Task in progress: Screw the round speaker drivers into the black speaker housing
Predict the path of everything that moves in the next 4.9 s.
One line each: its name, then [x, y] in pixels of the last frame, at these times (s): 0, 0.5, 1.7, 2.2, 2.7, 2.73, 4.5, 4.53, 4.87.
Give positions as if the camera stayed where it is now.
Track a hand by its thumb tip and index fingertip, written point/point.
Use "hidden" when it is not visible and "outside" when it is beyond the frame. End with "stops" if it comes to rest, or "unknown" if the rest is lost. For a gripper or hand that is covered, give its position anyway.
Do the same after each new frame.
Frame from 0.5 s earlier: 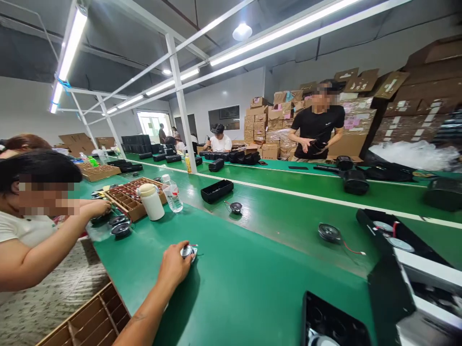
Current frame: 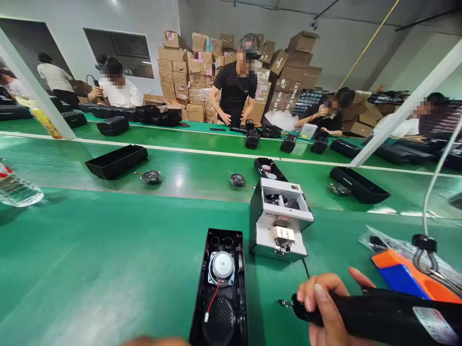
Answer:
black speaker housing: [220, 287] [220, 287] hidden [217, 274] [217, 262] [217, 261] [228, 273] [229, 272] [225, 276]
round silver speaker driver: [124, 286] [220, 315] hidden [221, 318] [221, 311] [221, 311] [225, 309] stops
black electric screwdriver: [379, 315] [392, 338] [410, 240] [341, 245] [306, 251] [305, 250] [393, 241] [387, 237] [362, 234]
right hand: [315, 281]/[347, 266] [316, 288]/[351, 278] [326, 218]/[374, 202] [288, 230]/[318, 209] [250, 250]/[270, 226] [249, 250]/[268, 226] [303, 219]/[347, 207] [301, 218]/[341, 206] [301, 228]/[334, 210]

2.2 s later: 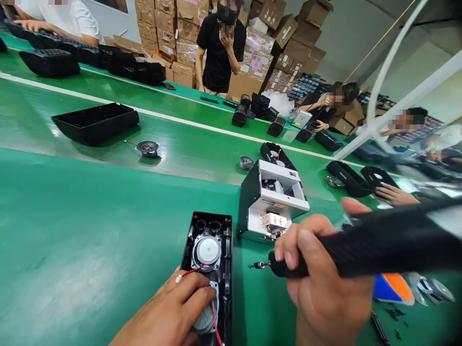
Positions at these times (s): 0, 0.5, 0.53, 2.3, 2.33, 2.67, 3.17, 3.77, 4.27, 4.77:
black speaker housing: [207, 277] [211, 268] [213, 268] [223, 276] [224, 276] [220, 283] [207, 287] [203, 288] [208, 286] [228, 286]
round silver speaker driver: [204, 309] [204, 310] [204, 310] [207, 297] [207, 296] [209, 295] [212, 297] [214, 296] [215, 296] [207, 299]
black electric screwdriver: [368, 248] [327, 254] [325, 253] [428, 246] [418, 241] [390, 235] [354, 289] outside outside hidden
left hand: [172, 331]/[218, 304] [178, 321]/[218, 298] [178, 321]/[218, 298] [184, 305]/[218, 287] [184, 305]/[218, 287] [188, 307]/[214, 306] [191, 315]/[215, 314] [193, 316]/[218, 310] [192, 314]/[219, 307] [174, 285]/[202, 290]
right hand: [297, 224]/[339, 202] [250, 246]/[277, 218] [248, 246]/[274, 218] [313, 211]/[371, 202] [309, 209]/[361, 201] [310, 222]/[353, 204] unknown

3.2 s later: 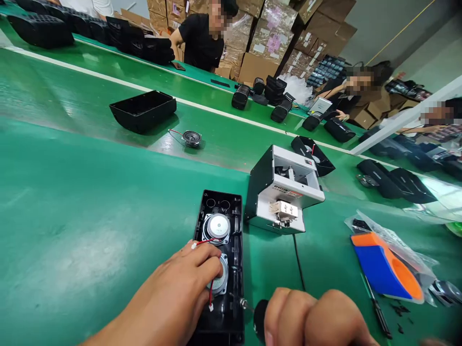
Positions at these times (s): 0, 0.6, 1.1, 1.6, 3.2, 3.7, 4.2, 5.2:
black speaker housing: [219, 261] [221, 260] [220, 258] [216, 250] [202, 265] [201, 267] [198, 259] [217, 261]
round silver speaker driver: [217, 227] [217, 227] [217, 227] [217, 227] [186, 240] [186, 241] [183, 238] [204, 314]
round silver speaker driver: [217, 274] [219, 273] [220, 273] [213, 275] [222, 273] [223, 274] [221, 275] [215, 250]
black electric screwdriver: [379, 280] [323, 334] [309, 338] hidden hidden hidden outside [458, 230]
left hand: [197, 288]/[220, 289] [199, 289]/[222, 286] [197, 287]/[223, 284] [182, 259]/[208, 266] [212, 307]/[230, 264] [212, 303]/[232, 265] [220, 299]/[230, 262] [188, 252]/[213, 234]

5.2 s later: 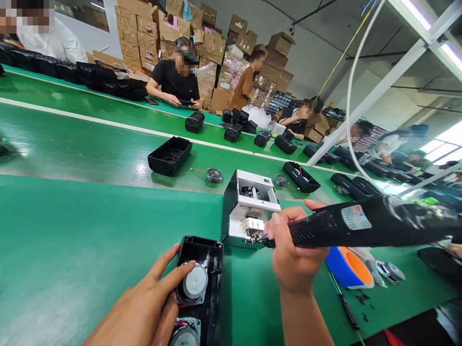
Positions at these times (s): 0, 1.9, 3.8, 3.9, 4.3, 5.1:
black speaker housing: [196, 293] [196, 312] [195, 319] stops
round silver speaker driver: [193, 282] [197, 283] [199, 288] stops
black electric screwdriver: [343, 225] [287, 308] hidden [275, 259] [263, 259] [260, 263]
left hand: [164, 290]/[191, 264] [181, 334]/[201, 272] outside/[221, 280] outside/[219, 281] outside/[220, 288] outside/[219, 291]
right hand: [273, 217]/[303, 207] [237, 302]/[244, 325] unknown

